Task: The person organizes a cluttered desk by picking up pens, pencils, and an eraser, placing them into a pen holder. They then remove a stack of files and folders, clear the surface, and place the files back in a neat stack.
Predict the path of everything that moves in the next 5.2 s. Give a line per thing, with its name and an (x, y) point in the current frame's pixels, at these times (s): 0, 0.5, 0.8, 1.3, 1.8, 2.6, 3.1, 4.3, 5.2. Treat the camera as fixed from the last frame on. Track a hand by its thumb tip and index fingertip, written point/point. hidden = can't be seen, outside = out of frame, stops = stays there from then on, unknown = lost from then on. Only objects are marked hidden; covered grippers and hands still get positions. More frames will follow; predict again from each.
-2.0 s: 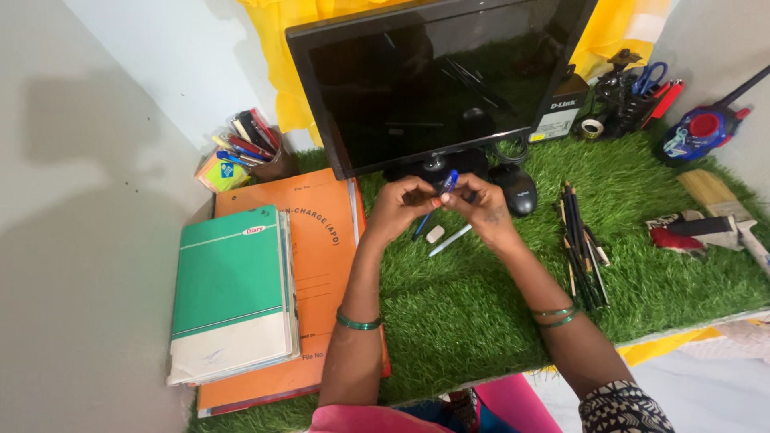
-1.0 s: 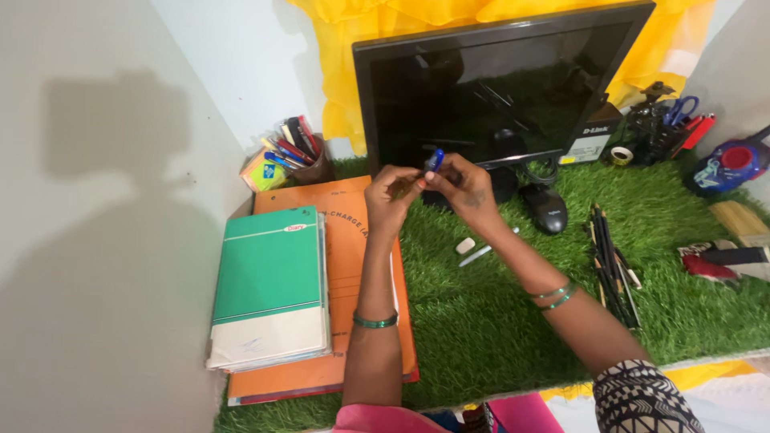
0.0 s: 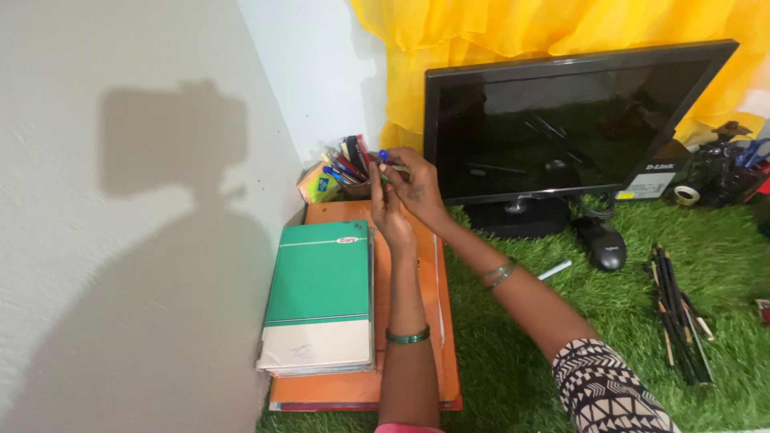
blue pen: (385, 165) (364, 146) hidden hidden hidden hidden (351, 154) (365, 157) (365, 157)
white eraser: (513, 274) (513, 274) (513, 274) (513, 274) (513, 274) (513, 274) hidden (514, 267) (609, 247)
left hand: (388, 184)/(376, 164) (377, 181)/(367, 166) (376, 183)/(366, 165) (372, 189)/(353, 174) (360, 182)/(330, 179) (379, 132)/(354, 121) (405, 175)/(395, 169) (510, 268)/(510, 263) (597, 251)/(595, 240)
right hand: (382, 166)/(386, 155) (367, 150)/(370, 138) (377, 161)/(376, 150) (428, 204)/(427, 191) (454, 264)/(451, 256) (454, 269)/(445, 256) (475, 253)/(470, 255) (519, 266)/(518, 262) (611, 248)/(608, 244)

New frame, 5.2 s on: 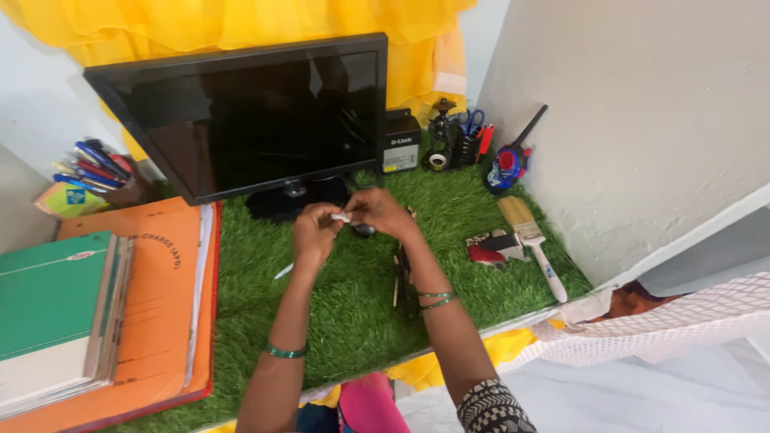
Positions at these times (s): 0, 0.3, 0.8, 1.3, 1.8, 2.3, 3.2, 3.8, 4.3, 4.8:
white eraser: (342, 216) (380, 204) (424, 176) (444, 166) (440, 155) (439, 157) stops
pale blue-white pen: (285, 271) (285, 271) (285, 271) (285, 271) (285, 271) (285, 271) (285, 271) (285, 271) (285, 271) (306, 255)
left hand: (342, 222)/(339, 212) (379, 209)/(374, 199) (419, 179)/(414, 175) (438, 177)/(442, 164) (439, 173)/(439, 155) (439, 173)/(438, 156) (435, 174)/(434, 159) (408, 189)/(411, 173) (365, 225)/(367, 205) (285, 275)/(282, 264)
right hand: (347, 218)/(347, 214) (390, 207)/(386, 201) (433, 180)/(430, 174) (452, 174)/(449, 166) (451, 169)/(448, 155) (452, 174)/(446, 155) (459, 177)/(450, 156) (422, 189)/(414, 184) (379, 220)/(370, 213) (352, 251)/(333, 241)

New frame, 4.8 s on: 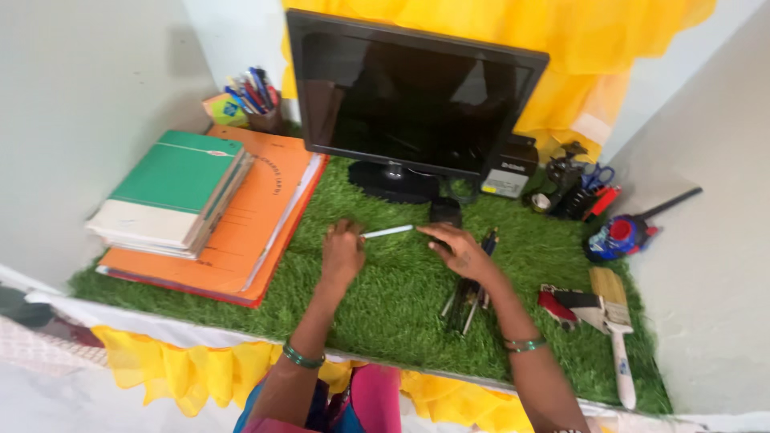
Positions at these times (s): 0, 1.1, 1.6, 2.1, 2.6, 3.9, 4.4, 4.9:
pale blue-white pen: (385, 232) (328, 212) (297, 148) (279, 126) (267, 112) hidden (263, 89) (263, 89)
left hand: (360, 242)/(362, 231) (318, 205)/(314, 197) (284, 125)/(281, 120) (273, 115)/(268, 106) (261, 118)/(259, 107) (264, 126)/(260, 112) (260, 126)/(259, 112) (216, 189)/(214, 179)
right hand: (430, 246)/(418, 228) (334, 232)/(332, 217) (292, 162)/(290, 145) (271, 123)/(270, 114) (263, 111)/(260, 103) (247, 82)/(240, 55) (281, 163)/(279, 138) (286, 229)/(307, 209)

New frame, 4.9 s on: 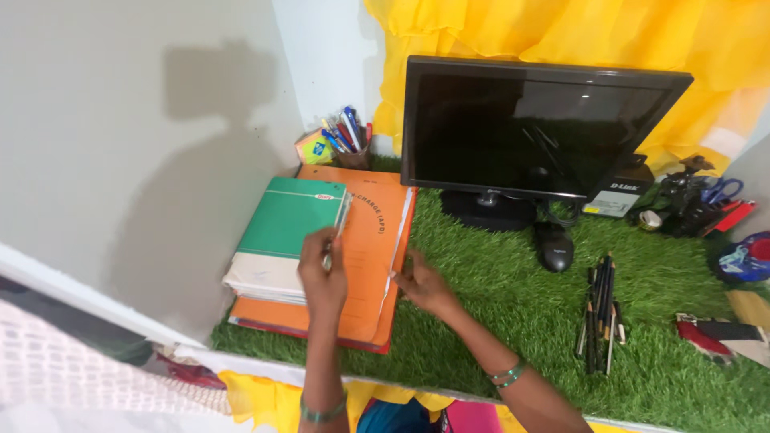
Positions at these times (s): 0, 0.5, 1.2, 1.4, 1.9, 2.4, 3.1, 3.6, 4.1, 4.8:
stack of orange folders and green diaries: (320, 253) (325, 260) (331, 256) (331, 264) (330, 264) (332, 266) (341, 272) (369, 298) (433, 338) (430, 334)
left hand: (337, 241)/(336, 231) (264, 308)/(246, 299) (254, 299)/(249, 306) (253, 308)/(247, 314) (246, 309)/(240, 304) (248, 316)/(245, 313) (250, 321)/(252, 314) (252, 339)/(254, 323) (272, 334)/(262, 325) (372, 273)/(392, 280)
right hand: (391, 272)/(406, 249) (388, 269)/(391, 276) (384, 270)/(386, 268) (388, 276)/(390, 270) (390, 275)/(393, 275) (388, 272)/(405, 259) (390, 283)/(392, 270) (419, 314)/(420, 301) (499, 363)/(510, 345) (487, 352)/(495, 327)

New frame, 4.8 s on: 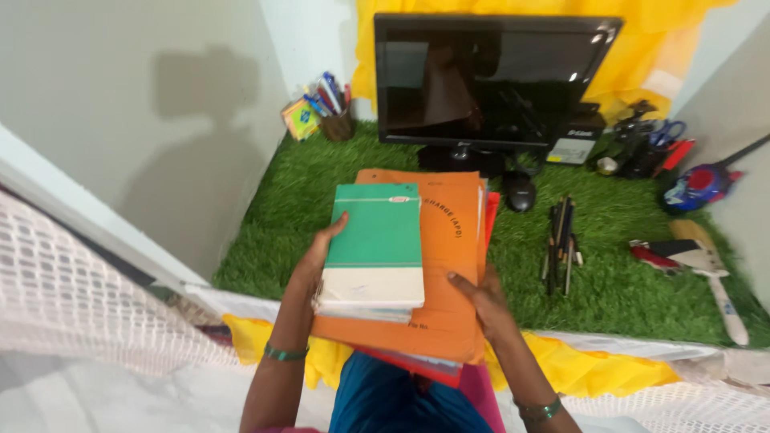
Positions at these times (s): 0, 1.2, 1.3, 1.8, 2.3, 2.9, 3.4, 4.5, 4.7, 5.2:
stack of orange folders and green diaries: (403, 267) (459, 410) (455, 402) outside (437, 424) (439, 418) stops
left hand: (347, 213)/(367, 223) (434, 391)/(448, 366) (434, 382)/(446, 353) outside/(453, 375) (427, 384)/(429, 363) (377, 298)/(365, 274) (423, 281)/(415, 255) (425, 280)/(419, 251) stops
right hand: (451, 274)/(459, 255) outside outside (476, 396)/(471, 378) (470, 375)/(469, 362) (471, 326)/(478, 301) (458, 283)/(464, 257) (457, 289)/(461, 265) (533, 264)/(551, 253) (556, 241)/(592, 225)

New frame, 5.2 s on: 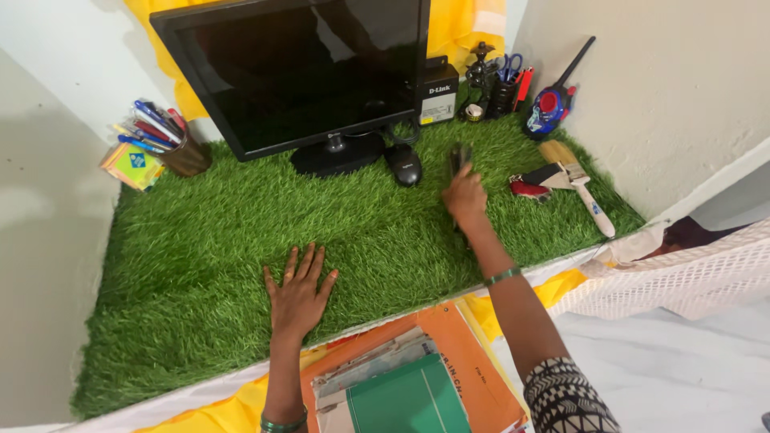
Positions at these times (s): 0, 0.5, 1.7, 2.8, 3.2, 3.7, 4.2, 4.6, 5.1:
bunch of black pencils: (461, 180) (471, 153) (466, 154) (466, 154) (466, 154) (466, 154) (466, 154) (466, 154) hidden
red, black and white tool bundle: (538, 182) (538, 182) (503, 142) (476, 141) (476, 141) (476, 141) (476, 141) (476, 141) hidden
white-handled paintbrush: (577, 179) (577, 179) (577, 179) (415, 182) (398, 216) (398, 216) (398, 216) (398, 216) hidden
artificial grass mat strip: (367, 274) (367, 274) (367, 274) (367, 274) (367, 274) (367, 274) (365, 284) (368, 288) (449, 319)
left hand: (335, 274)/(320, 247) (334, 273)/(320, 247) (332, 271)/(318, 246) (330, 272)/(315, 250) (340, 276)/(331, 265) (336, 281)/(314, 253) (323, 259)/(323, 255) (305, 237)/(299, 235) (255, 165)/(335, 158)
right hand: (450, 189)/(474, 163) (467, 129)/(501, 137) (533, 155)/(540, 128) (426, 185)/(418, 170) (438, 242)/(429, 213) (467, 237)/(446, 205) (458, 216)/(459, 213) (505, 178)/(498, 176) (566, 48)/(564, 62)

